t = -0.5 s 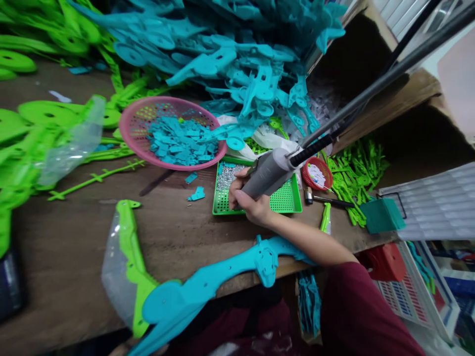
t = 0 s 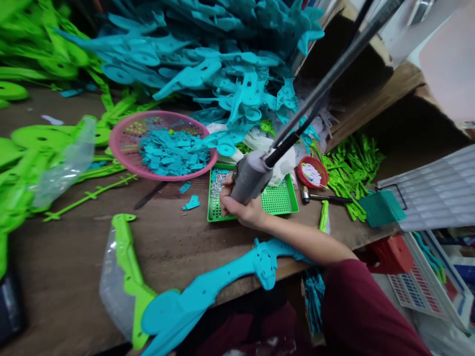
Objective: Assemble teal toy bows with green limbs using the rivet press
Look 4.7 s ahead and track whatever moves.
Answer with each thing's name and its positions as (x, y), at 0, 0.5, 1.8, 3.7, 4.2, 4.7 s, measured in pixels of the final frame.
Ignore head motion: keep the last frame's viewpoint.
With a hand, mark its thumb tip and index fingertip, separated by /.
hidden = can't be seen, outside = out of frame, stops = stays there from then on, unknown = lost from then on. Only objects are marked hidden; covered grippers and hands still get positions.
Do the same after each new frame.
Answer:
teal toy bow with green limbs: hidden (195, 296) (272, 261) (243, 256) hidden hidden
grey hanging electric screwdriver: (250, 178) hidden (335, 154) (345, 177) stops
black-handled mallet: (325, 198) (325, 198) (325, 198) hidden (206, 276) (113, 236)

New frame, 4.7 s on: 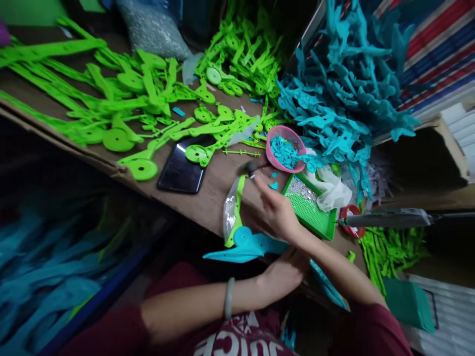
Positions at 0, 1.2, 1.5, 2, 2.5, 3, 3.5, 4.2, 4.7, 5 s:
teal toy bow with green limbs: hidden (274, 252) (278, 252) (286, 246) (288, 247) (299, 240) (303, 248) (284, 233) stops
black-handled mallet: (254, 177) (274, 189) stops
right hand: (267, 200)/(257, 181) (240, 210)/(234, 202) (230, 224)/(221, 209) (348, 290)/(340, 266) (340, 300)/(337, 280) (345, 302)/(339, 282) (358, 225)/(354, 225) (366, 231)/(363, 231) (325, 274)/(319, 273) (330, 267)/(325, 266)

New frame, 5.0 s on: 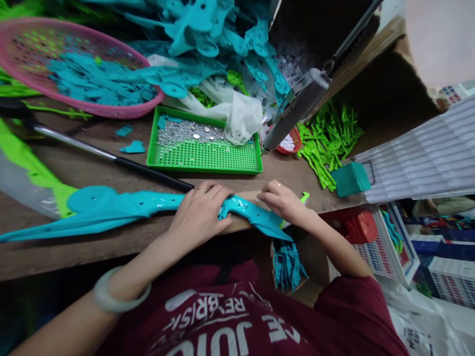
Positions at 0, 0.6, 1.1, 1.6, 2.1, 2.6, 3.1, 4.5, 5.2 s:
teal toy bow with green limbs: (180, 203) (181, 203) (180, 202) (179, 202) (179, 202) (200, 205) (225, 198) (229, 212) (223, 209)
left hand: (226, 212)/(231, 198) (226, 213)/(231, 199) (224, 212)/(231, 199) (225, 212)/(231, 199) (226, 212)/(231, 199) (224, 225)/(233, 205) (239, 211)/(239, 188) (195, 221)/(201, 203) (171, 225)/(200, 206)
right hand: (260, 202)/(258, 203) (258, 207)/(256, 211) (256, 208)/(253, 212) (255, 212)/(254, 213) (253, 211)/(253, 214) (258, 226)/(256, 214) (292, 216)/(292, 206) (201, 164)/(208, 164) (232, 192)/(243, 197)

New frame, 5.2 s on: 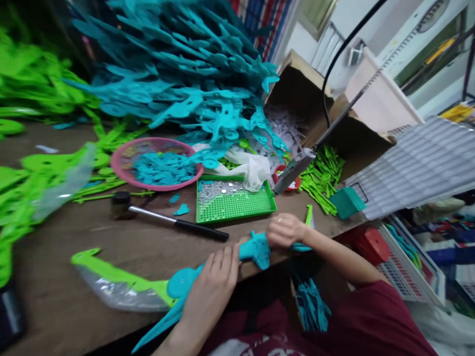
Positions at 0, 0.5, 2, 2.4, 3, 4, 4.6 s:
teal toy bow with green limbs: (257, 248) (261, 251) (251, 220) (254, 229) (256, 236) (264, 260) (258, 277)
small black hand tool: hidden hidden (238, 240) (241, 208) (333, 166) hidden hidden
left hand: (221, 270)/(237, 249) (221, 271)/(231, 249) (212, 235)/(208, 234) (220, 244)/(208, 244) (213, 253)/(215, 256) (236, 286)/(233, 282) (213, 320)/(233, 301)

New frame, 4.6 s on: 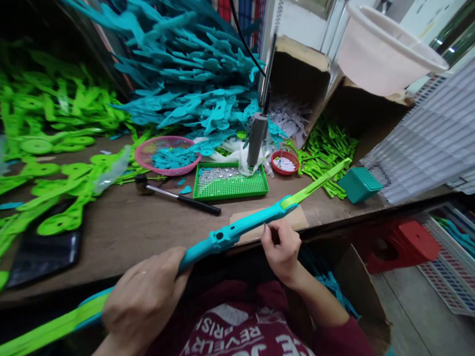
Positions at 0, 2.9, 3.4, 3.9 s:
teal bow body half: hidden (338, 288) (355, 304) (387, 286)
right hand: (269, 226)/(265, 234) (329, 301)/(334, 300) (354, 308)/(358, 312) (404, 329)/(388, 319)

